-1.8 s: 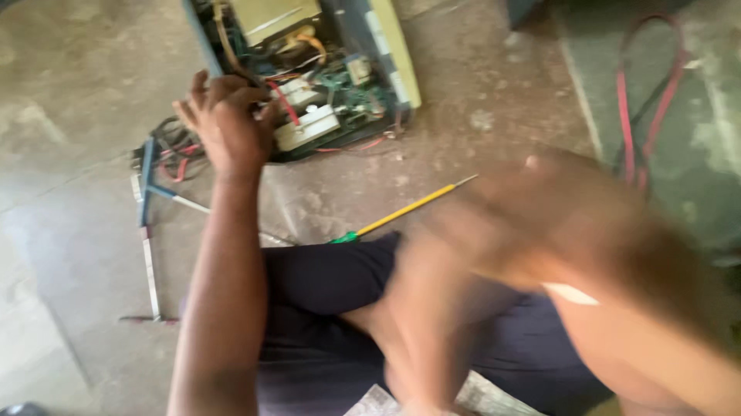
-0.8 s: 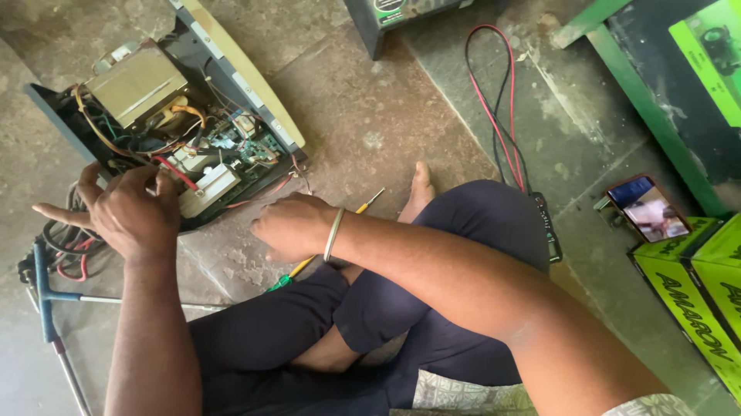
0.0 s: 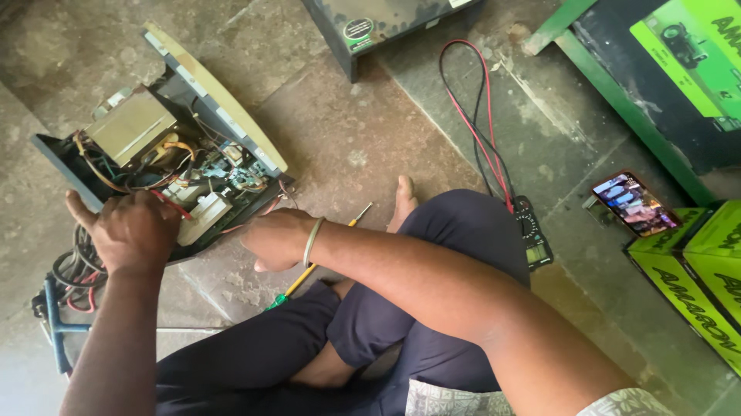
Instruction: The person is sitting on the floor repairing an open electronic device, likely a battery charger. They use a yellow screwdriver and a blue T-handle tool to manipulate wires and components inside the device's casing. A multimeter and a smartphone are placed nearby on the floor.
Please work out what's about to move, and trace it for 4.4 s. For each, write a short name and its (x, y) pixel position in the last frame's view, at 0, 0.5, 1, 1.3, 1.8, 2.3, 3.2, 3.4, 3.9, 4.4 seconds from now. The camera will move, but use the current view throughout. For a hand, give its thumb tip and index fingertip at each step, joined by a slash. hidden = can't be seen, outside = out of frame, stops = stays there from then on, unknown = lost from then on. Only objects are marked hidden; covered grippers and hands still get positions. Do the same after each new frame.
small metal nut: hidden hidden (200, 223) (210, 219) (204, 226) (218, 200) hidden hidden (387, 129) (387, 129)
left hand: (161, 206)/(151, 220) (163, 202)/(151, 206) (198, 234)/(206, 228) (207, 231)/(209, 223) (205, 235)/(199, 227) (239, 226)/(216, 205) (129, 231)/(115, 225) (149, 225)/(128, 222) (166, 217)/(135, 203) (138, 225)/(137, 203)
right hand: (262, 271)/(269, 252) (247, 254)/(245, 230) (211, 226)/(211, 220) (211, 215)/(219, 222) (210, 220)/(207, 230) (220, 195)/(221, 196) (394, 112)/(398, 101) (371, 105)/(379, 92) (281, 232)/(278, 207) (278, 227)/(269, 200)

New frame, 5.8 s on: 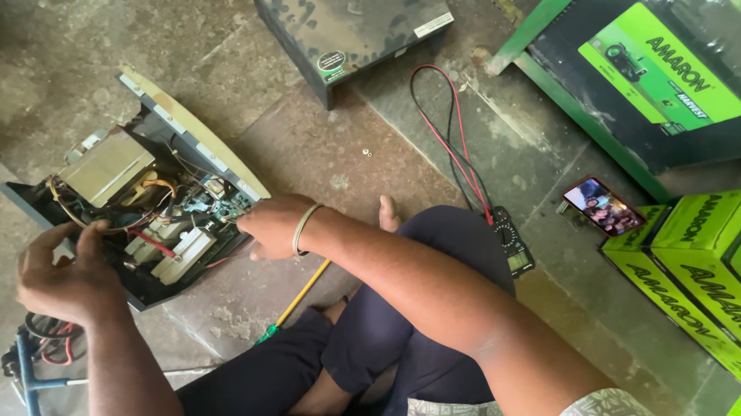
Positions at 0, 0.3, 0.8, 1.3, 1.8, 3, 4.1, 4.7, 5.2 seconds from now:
yellow screwdriver with green handle: (304, 290) (304, 290) (304, 290) (304, 290) (304, 290) (304, 290) (304, 290) (312, 279) (266, 271)
left hand: (99, 238)/(78, 235) (100, 245)/(83, 248) (135, 259)/(124, 252) (135, 257)/(127, 254) (143, 257)/(121, 253) (213, 272)/(226, 267) (258, 274)/(251, 270) (186, 260)/(161, 232) (128, 209)/(128, 200)
right hand: (258, 258)/(259, 237) (256, 257)/(254, 236) (253, 260)/(253, 239) (253, 263)/(255, 241) (251, 260)/(254, 241) (231, 271)/(230, 263) (329, 135)/(336, 119) (295, 291)/(293, 289) (259, 292)/(266, 278)

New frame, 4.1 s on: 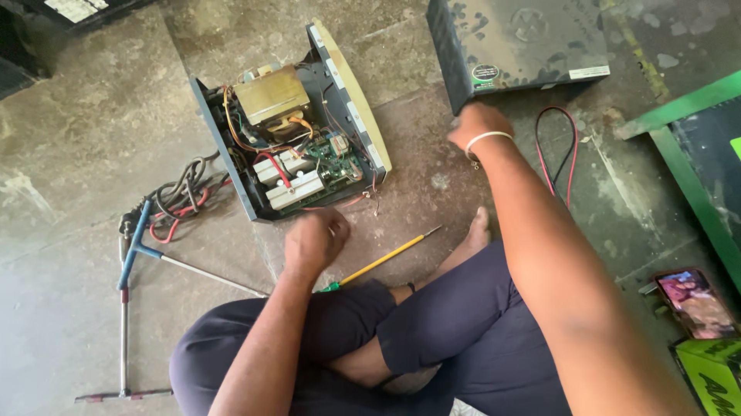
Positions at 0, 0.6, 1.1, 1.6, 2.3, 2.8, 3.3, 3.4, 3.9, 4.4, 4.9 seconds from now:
yellow screwdriver with green handle: (376, 261) (376, 256) (361, 225) (398, 39) (303, 137) (365, 260) (357, 263) stops
blue T-handle socket wrench: (179, 263) (179, 263) (179, 263) (179, 263) (179, 263) (179, 263) (172, 137) (228, 152) (284, 47) hidden hidden
left hand: (347, 226)/(341, 221) (306, 186)/(300, 155) (286, 126)/(289, 119) (285, 149)/(281, 137) (184, 168)/(184, 174) (222, 275)/(210, 272) (183, 199)/(185, 199) (241, 187)/(241, 190) (286, 155)/(288, 131) (280, 142)/(267, 106) (280, 143)/(272, 118)
right hand: (452, 137)/(462, 127) (359, 259)/(356, 257) (351, 239)/(359, 230) (391, 44)/(384, 48) (319, 152)/(311, 143) (383, 256)/(381, 250) (268, 188)/(252, 138) (261, 156)/(250, 102) (241, 23)/outside (193, 56)/(151, 40) (204, 38)/(164, 20)

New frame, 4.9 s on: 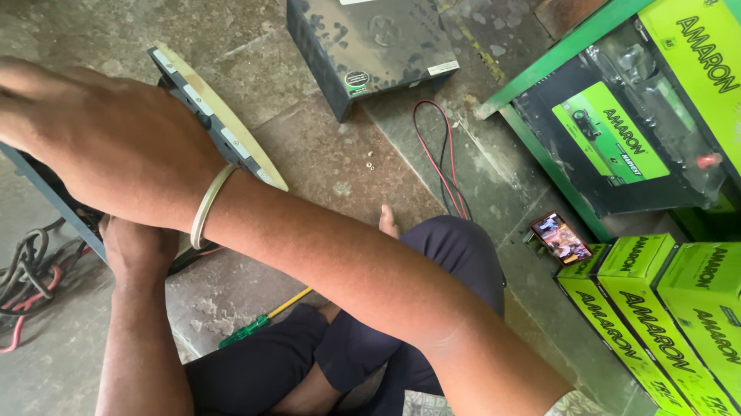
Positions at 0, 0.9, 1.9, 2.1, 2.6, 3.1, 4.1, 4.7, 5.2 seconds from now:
blue T-handle socket wrench: hidden hidden hidden hidden hidden hidden (87, 130) (71, 178) (73, 203)
left hand: (173, 206)/(155, 180) (189, 206)/(145, 170) (177, 202)/(151, 179) (177, 197)/(155, 184) (172, 198)/(159, 201) (184, 207)/(157, 191) (182, 207)/(164, 195) (183, 204)/(149, 171) (180, 193)/(145, 162)
right hand: (53, 117)/outside (68, 153)/(40, 151) (85, 141)/(28, 125) (98, 138)/(25, 123) (93, 130)/(23, 105) (75, 117)/(5, 76) outside outside/(24, 170) (78, 201)/outside

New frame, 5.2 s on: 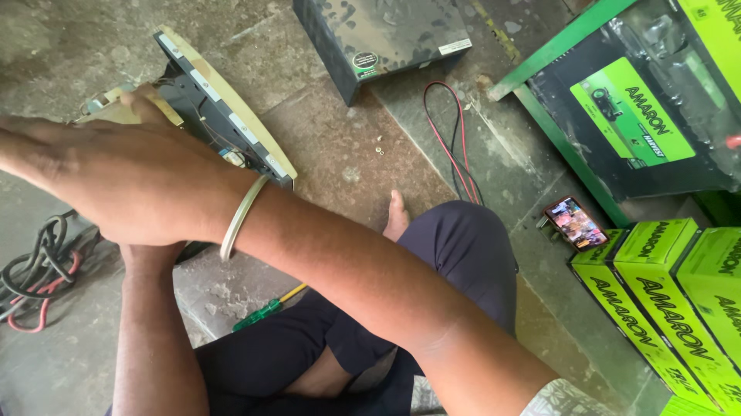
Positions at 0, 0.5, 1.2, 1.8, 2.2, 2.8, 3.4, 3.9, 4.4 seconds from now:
blue T-handle socket wrench: (82, 189) (86, 215) (99, 147) (69, 134) (82, 135) (262, 325) (296, 295) stops
left hand: (190, 177)/(154, 144) (193, 188)/(167, 160) (173, 184)/(166, 195) (197, 191)/(172, 176) (195, 184)/(162, 171) (186, 192)/(179, 190) (184, 192)/(175, 194) (178, 197)/(180, 194) (181, 194)/(181, 191)
right hand: (87, 186)/outside (36, 243)/(17, 241) (121, 138)/(92, 133) (98, 135)/(78, 151) (88, 102)/(61, 136) (248, 321)/(284, 310) (296, 311)/(297, 298) (297, 295)/(289, 287) (299, 297)/(290, 289)

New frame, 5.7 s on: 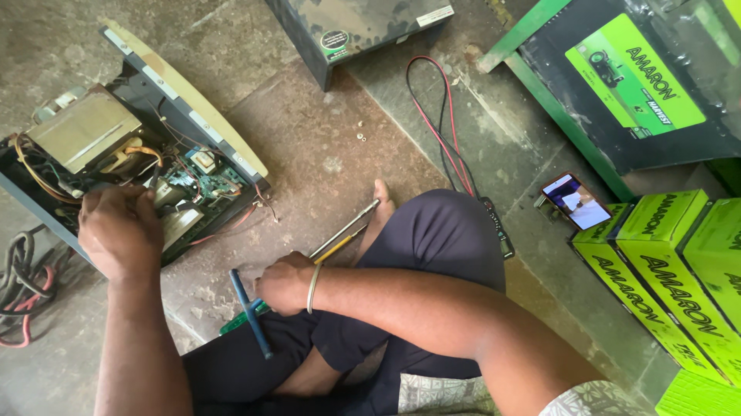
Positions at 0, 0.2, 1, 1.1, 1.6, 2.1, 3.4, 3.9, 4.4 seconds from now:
left hand: (147, 200)/(142, 200) (147, 199)/(139, 205) (141, 200)/(143, 197) (143, 197)/(141, 197) (141, 197)/(137, 200) (134, 201)/(136, 198) (145, 200)/(138, 198) (138, 200)/(136, 197) (145, 199)/(127, 198)

